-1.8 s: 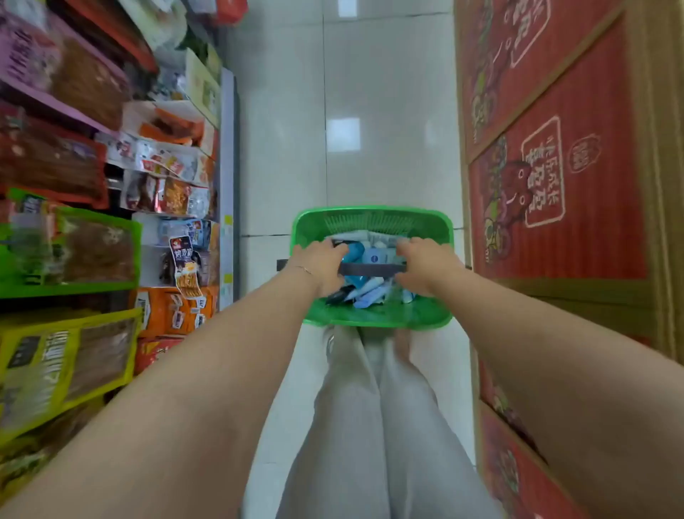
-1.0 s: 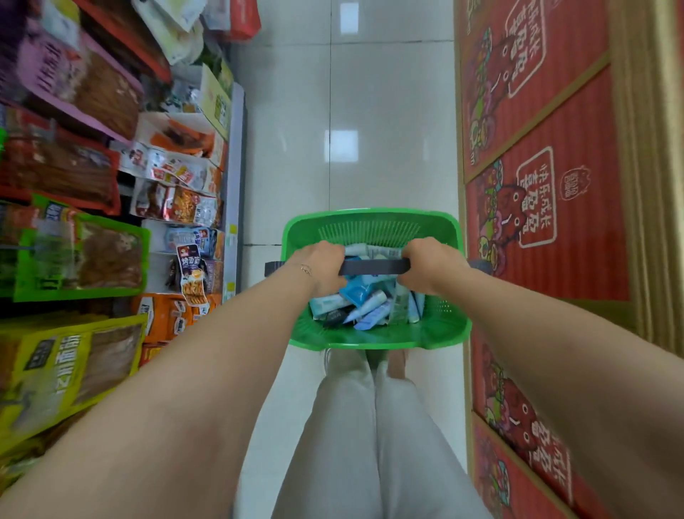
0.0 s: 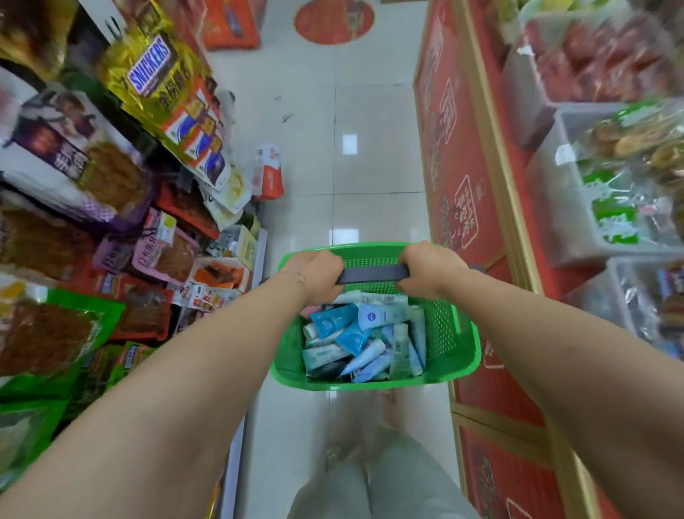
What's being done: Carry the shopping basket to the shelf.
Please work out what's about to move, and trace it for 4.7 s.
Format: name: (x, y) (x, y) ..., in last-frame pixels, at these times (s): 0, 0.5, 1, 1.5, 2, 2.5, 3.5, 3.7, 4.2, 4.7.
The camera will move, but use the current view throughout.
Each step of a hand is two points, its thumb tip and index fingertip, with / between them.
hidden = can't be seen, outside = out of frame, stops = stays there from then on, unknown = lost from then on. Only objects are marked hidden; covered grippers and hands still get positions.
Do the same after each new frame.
green shopping basket: (374, 317) (383, 183) (363, 81) (360, 7) outside outside outside outside outside outside
left hand: (341, 279)/(332, 277) (352, 149)/(343, 153) (343, 54)/(336, 57) outside outside outside outside outside outside outside
right hand: (402, 279)/(407, 276) (409, 145)/(410, 144) (395, 57)/(396, 57) outside outside outside outside outside outside outside

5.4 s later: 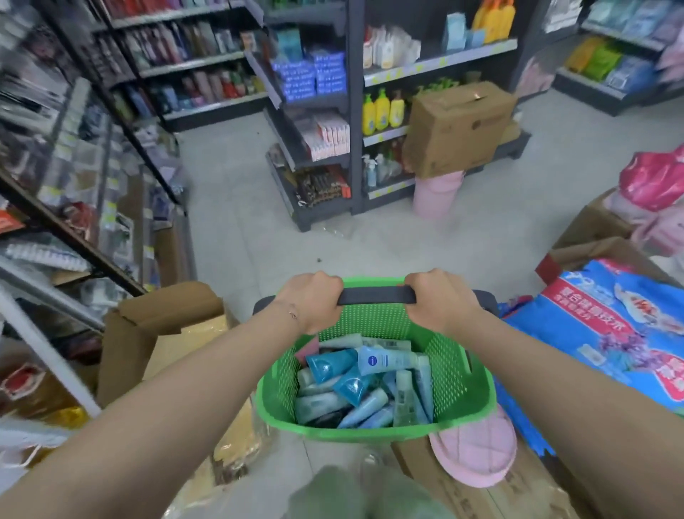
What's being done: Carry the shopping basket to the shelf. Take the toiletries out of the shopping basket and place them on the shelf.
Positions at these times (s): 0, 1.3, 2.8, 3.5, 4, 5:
green shopping basket: (374, 360) (451, 84) outside outside (503, 20) (492, 36)
left hand: (338, 294)/(332, 290) (445, 20)/(442, 23) outside outside outside (474, 22)/(474, 25)
right hand: (415, 297)/(412, 297) (494, 17)/(495, 22) outside outside outside (487, 14)/(482, 17)

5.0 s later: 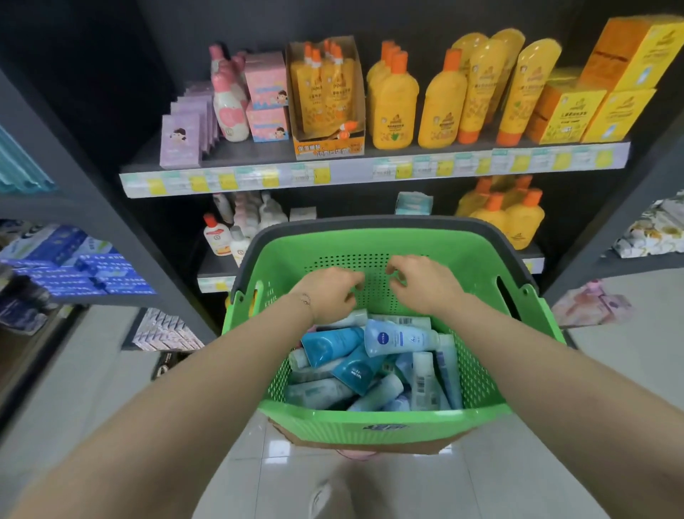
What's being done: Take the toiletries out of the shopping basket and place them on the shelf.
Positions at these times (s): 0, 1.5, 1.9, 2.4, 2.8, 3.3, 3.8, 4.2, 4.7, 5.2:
light blue Nivea tube: (399, 339) (372, 309) (347, 305) (351, 299) (357, 300) (358, 281) (352, 217) (357, 134) outside outside
teal tube with white cap: (358, 370) (358, 370) (359, 375) (370, 378) (387, 351) (413, 289) (423, 228) (436, 133) outside outside
left hand: (351, 292)/(361, 288) (361, 278)/(359, 281) (343, 277)/(345, 278) (345, 275)/(347, 272) (350, 287)/(349, 282) (363, 267)/(352, 267) (357, 191)/(340, 198) (360, 85)/(347, 94) outside outside
right hand: (392, 276)/(386, 272) (394, 335)/(404, 334) (378, 357)/(358, 343) (389, 357)/(359, 334) (407, 362)/(379, 327) (406, 302)/(406, 279) (422, 224)/(420, 205) (439, 114)/(440, 98) outside outside

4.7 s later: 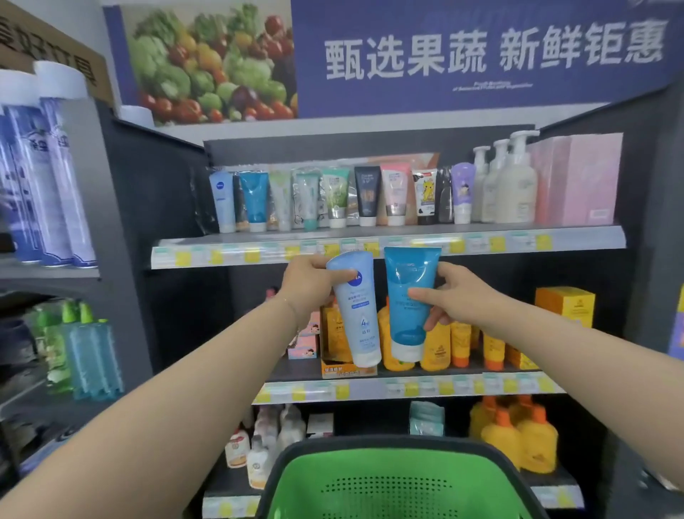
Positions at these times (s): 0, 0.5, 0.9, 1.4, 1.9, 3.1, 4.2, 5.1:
light blue Nivea tube: (357, 307) (304, 242) (235, 189) (198, 178) (201, 185) (211, 201) (222, 201) (217, 194)
teal tube with white cap: (409, 302) (352, 241) (291, 192) (256, 182) (251, 188) (253, 201) (252, 202) (248, 188)
left hand: (359, 277)/(354, 276) (296, 204)/(295, 204) (224, 147)/(227, 148) (190, 137)/(190, 136) (195, 152)/(188, 151) (228, 217)/(203, 196) (239, 214)/(208, 200) (244, 197)/(243, 190)
right hand: (408, 288)/(408, 277) (352, 225)/(361, 209) (293, 175)/(303, 163) (255, 165)/(267, 159) (249, 178)/(258, 170) (251, 204)/(261, 190) (250, 211)/(260, 204) (251, 193)/(256, 189)

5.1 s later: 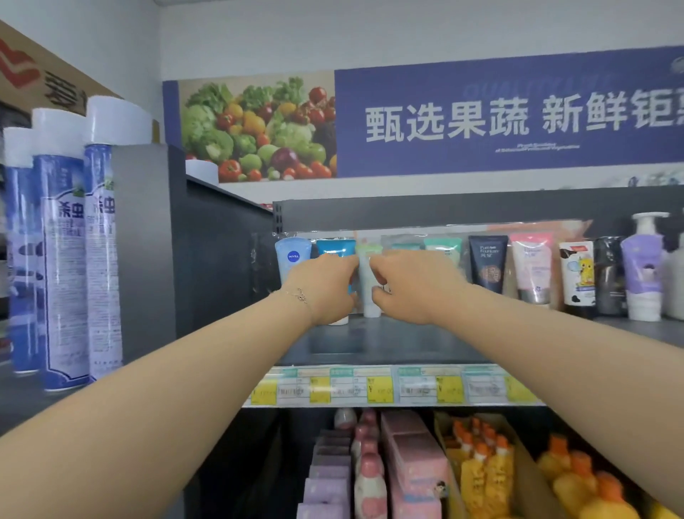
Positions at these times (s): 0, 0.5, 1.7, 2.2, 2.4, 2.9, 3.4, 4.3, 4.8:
left hand: (353, 286)/(349, 274) (459, 358)/(448, 340) outside outside outside outside outside outside outside
right hand: (372, 282)/(380, 277) (493, 362)/(507, 355) outside outside outside outside outside outside outside

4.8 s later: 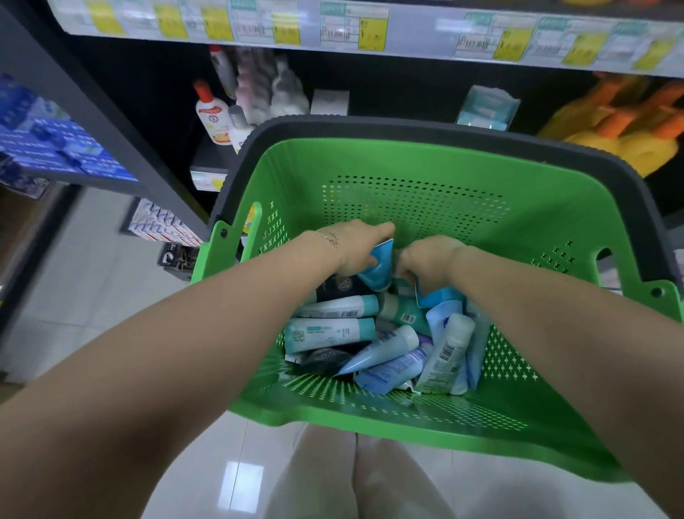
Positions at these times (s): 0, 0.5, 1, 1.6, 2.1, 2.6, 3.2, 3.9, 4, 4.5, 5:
teal tube with white cap: (377, 265) (377, 264) (377, 267) (378, 237) (372, 159) outside hidden hidden hidden hidden hidden
teal tube with white cap: (436, 296) (424, 295) (422, 295) (438, 259) (483, 174) outside hidden hidden hidden hidden hidden
left hand: (376, 257)/(382, 238) (355, 260)/(372, 237) (357, 266)/(364, 247) (374, 227)/(374, 206) (377, 131)/(357, 124) outside unknown
right hand: (422, 285)/(414, 282) (449, 286)/(435, 276) (441, 304)/(426, 284) (433, 259)/(438, 213) (473, 176)/(481, 143) outside unknown

